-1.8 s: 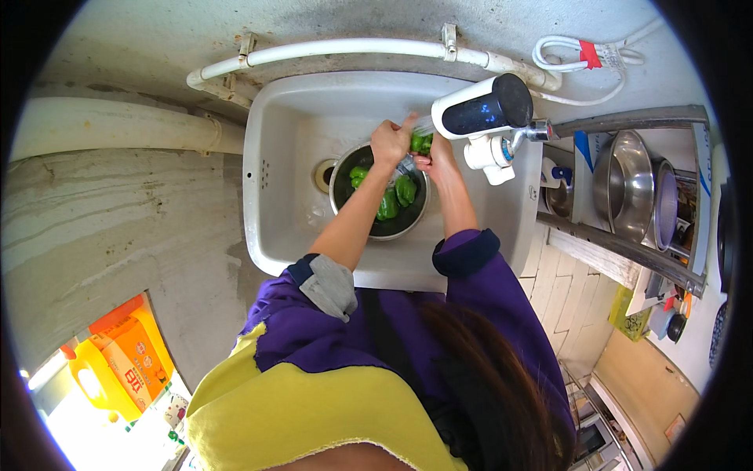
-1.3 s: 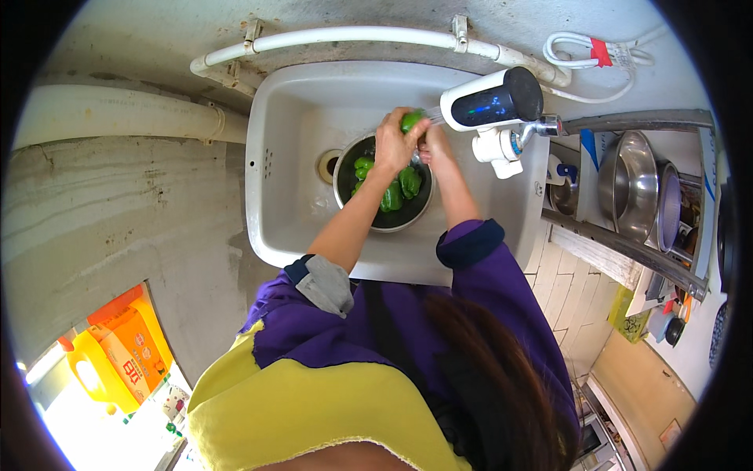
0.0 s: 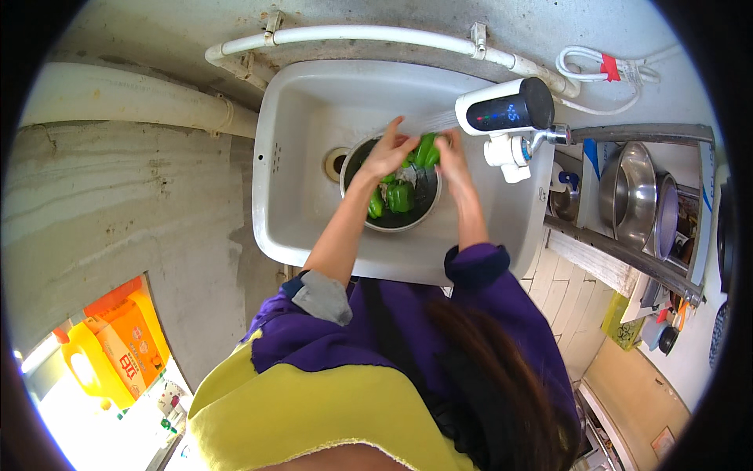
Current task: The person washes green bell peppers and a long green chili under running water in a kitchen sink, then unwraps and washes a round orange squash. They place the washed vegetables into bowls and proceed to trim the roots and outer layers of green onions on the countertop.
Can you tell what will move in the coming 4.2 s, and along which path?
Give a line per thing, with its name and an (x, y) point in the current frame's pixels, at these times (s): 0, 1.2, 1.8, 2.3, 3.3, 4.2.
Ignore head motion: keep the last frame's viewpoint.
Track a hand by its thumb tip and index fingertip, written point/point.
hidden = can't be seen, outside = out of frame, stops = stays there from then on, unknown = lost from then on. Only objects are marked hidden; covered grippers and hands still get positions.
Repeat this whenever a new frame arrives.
green bell pepper: (427, 150) (426, 134) (419, 130) (416, 128) (429, 141) (443, 127)
left hand: (411, 140)/(401, 125) (420, 105)/(426, 117) (406, 117)/(413, 113) (412, 126)/(408, 116) (432, 116)/(419, 124) (433, 111)/(450, 111)
right hand: (432, 139)/(435, 134) (434, 123)/(414, 127) (428, 114)/(410, 130) (425, 119)/(412, 130) (436, 120)/(425, 136) (465, 114)/(464, 110)

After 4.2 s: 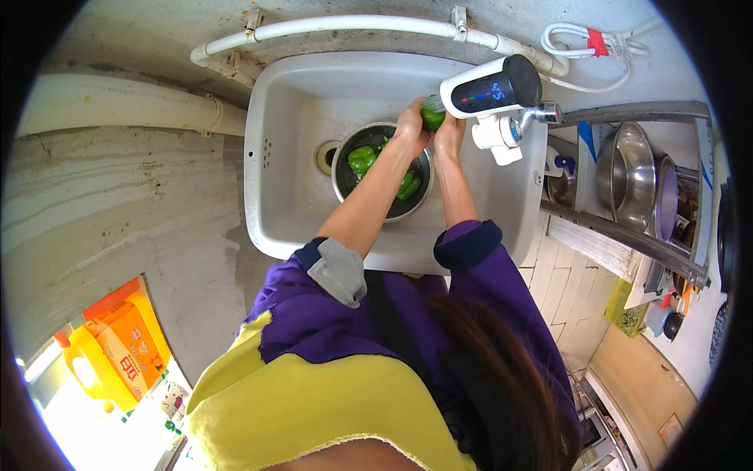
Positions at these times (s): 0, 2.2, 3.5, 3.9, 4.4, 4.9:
green bell pepper: (432, 114) (418, 111) (409, 113) (418, 127) (384, 127) (380, 146)
left hand: (421, 98)/(438, 98) (417, 110)/(409, 98) (397, 99)/(413, 104) (423, 117)/(429, 97) (377, 108)/(386, 108) (384, 188)/(390, 176)
right hand: (454, 100)/(453, 96) (430, 109)/(418, 107) (411, 109)/(426, 112) (429, 101)/(415, 107) (374, 182)/(388, 171) (420, 151)/(422, 135)

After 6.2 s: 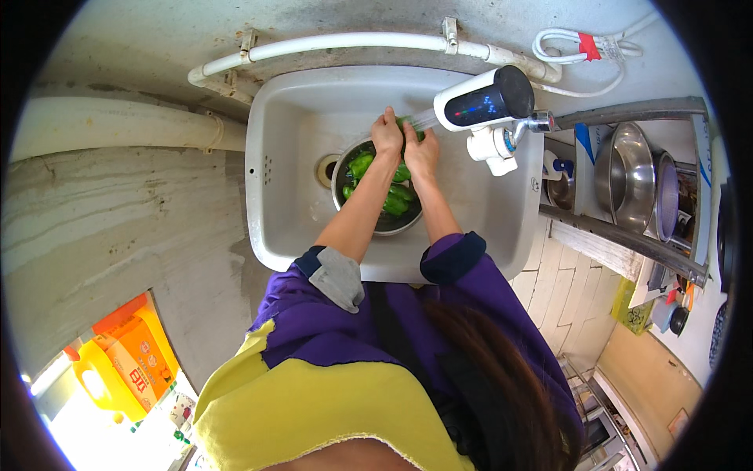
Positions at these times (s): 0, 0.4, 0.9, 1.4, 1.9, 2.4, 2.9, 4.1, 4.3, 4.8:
steel bowl: (379, 186) (379, 186) (379, 186) (379, 186) (379, 186) (384, 183) (389, 167) (365, 180) stops
green bell pepper: (407, 130) (415, 137) (418, 134) (425, 145) (396, 143) (385, 164) (416, 156) (400, 187) (396, 185) (402, 182)
chrome faucet handle: (542, 121) (542, 121) (542, 121) (542, 121) (542, 121) (542, 121) (542, 121) (542, 121) (542, 121) (560, 128)
left hand: (392, 110)/(398, 117) (410, 107)/(411, 113) (413, 102)/(403, 118) (428, 140)/(429, 122) (372, 111)/(379, 128) (354, 202)/(348, 186) (362, 193)/(358, 179) (333, 207)/(331, 197) stops
right hand: (408, 126)/(415, 122) (420, 132)/(410, 142) (431, 122)/(416, 131) (442, 127)/(416, 129) (402, 125)/(406, 138) (378, 202)/(369, 197) (553, 174)/(557, 164) (538, 154)/(553, 156) (500, 166)/(527, 159) (560, 113)/(568, 114)

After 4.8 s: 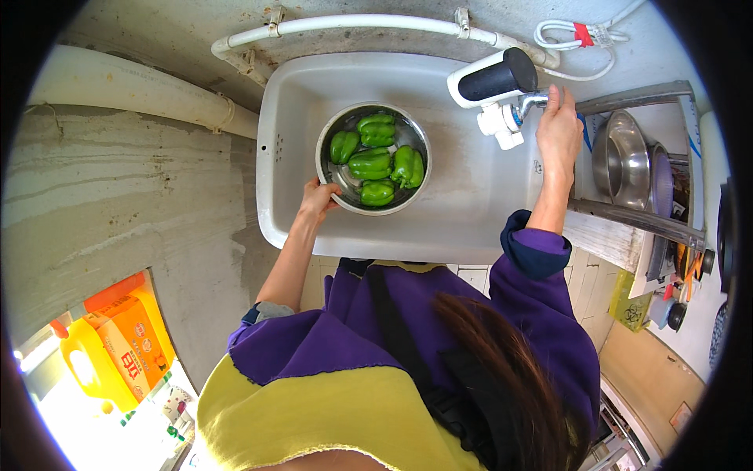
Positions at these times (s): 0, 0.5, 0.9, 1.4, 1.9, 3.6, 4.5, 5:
steel bowl: (373, 158) (372, 158) (362, 141) (393, 93) (388, 100) (328, 369) outside (421, 470)
green bell pepper: (407, 166) hidden hidden hidden hidden (328, 317) (384, 467) (408, 460)
left hand: (337, 189)/(336, 180) (333, 183)/(330, 165) (323, 149)/(315, 118) (363, 116)/(357, 68) (375, 133)/(371, 96) (351, 364)/(346, 361) (432, 462)/(431, 461) (447, 453)/(447, 452)
right hand: (556, 91)/(563, 95) (348, 165)/(374, 124) (326, 150)/(354, 115) (324, 104)/(354, 81) (361, 129)/(362, 103) (373, 188)/(373, 157) outside outside

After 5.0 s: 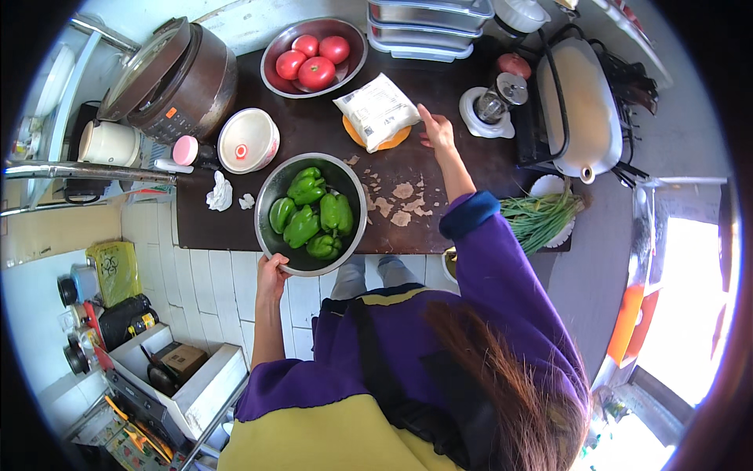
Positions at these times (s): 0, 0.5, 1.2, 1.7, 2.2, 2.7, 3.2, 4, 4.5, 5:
steel bowl: (311, 214) (307, 202) (314, 199) (307, 193) (399, 118) (413, 102) stops
green bell pepper: (337, 213) (331, 201) (336, 199) (333, 190) (423, 127) (437, 109) stops
white plastic packet: (378, 111) (466, 166) (463, 173) stops
round orange squash piece: (376, 131) (376, 131) (377, 127) (400, 140) (462, 225) (432, 250) (443, 331) (458, 389) (461, 403) (434, 373)
long green chili: hidden hidden hidden hidden outside outside outside (373, 252) stops
clear plastic wrap: hidden (378, 119) (374, 126) (398, 138) (463, 224) (435, 250) (447, 333) (461, 404) (473, 393) (473, 374)
left hand: (284, 256)/(283, 255) (280, 244)/(279, 237) (285, 237)/(285, 228) (280, 230)/(281, 224) (368, 143)/(366, 134) outside outside (435, 389)/(455, 387) (472, 343)/(469, 336) (531, 352)/(532, 353)
right hand: (421, 112)/(429, 119) (491, 149)/(489, 156) (384, 102)/(395, 109) (425, 136)/(437, 132) (493, 228)/(495, 225) (456, 256)/(468, 256) (457, 360)/(461, 349) (448, 394)/(449, 365) (461, 402)/(463, 373) (462, 397)/(478, 358)

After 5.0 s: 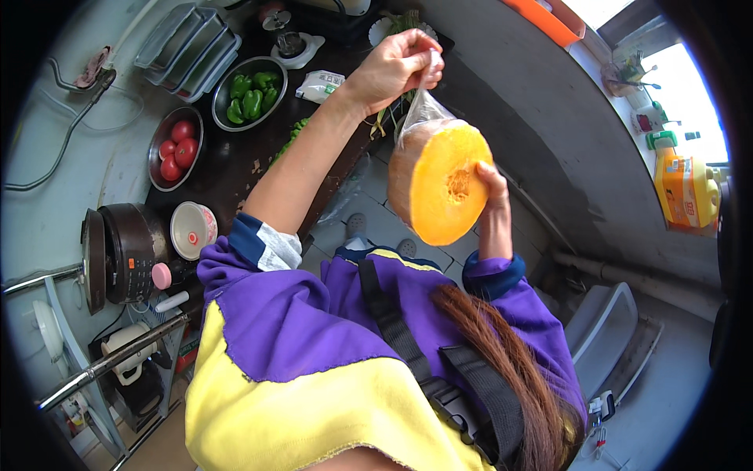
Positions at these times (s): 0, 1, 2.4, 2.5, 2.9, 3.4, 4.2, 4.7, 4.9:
round orange squash piece: (441, 181) (428, 161) (429, 162) (430, 163) (413, 170) (419, 133) (435, 161) (388, 153) (394, 149)
clear plastic wrap: (424, 118) (388, 117) (421, 148) (421, 148) (415, 147) (413, 112) (400, 113) (350, 101) (370, 104)
left hand: (438, 62)/(441, 62) (351, 59)/(350, 71) (389, 140)/(384, 137) (389, 140)/(385, 138) (401, 151)/(379, 148) (380, 180)/(382, 153) (358, 94)/(361, 101) (366, 100)/(338, 117) (388, 101)/(350, 119)
right hand: (480, 166)/(457, 137) (440, 189)/(458, 129) (442, 189)/(465, 141) (440, 189)/(464, 141) (413, 179)/(442, 141) (424, 143)/(473, 105) (488, 158)/(470, 122) (436, 158)/(409, 142) (428, 148)/(413, 138)

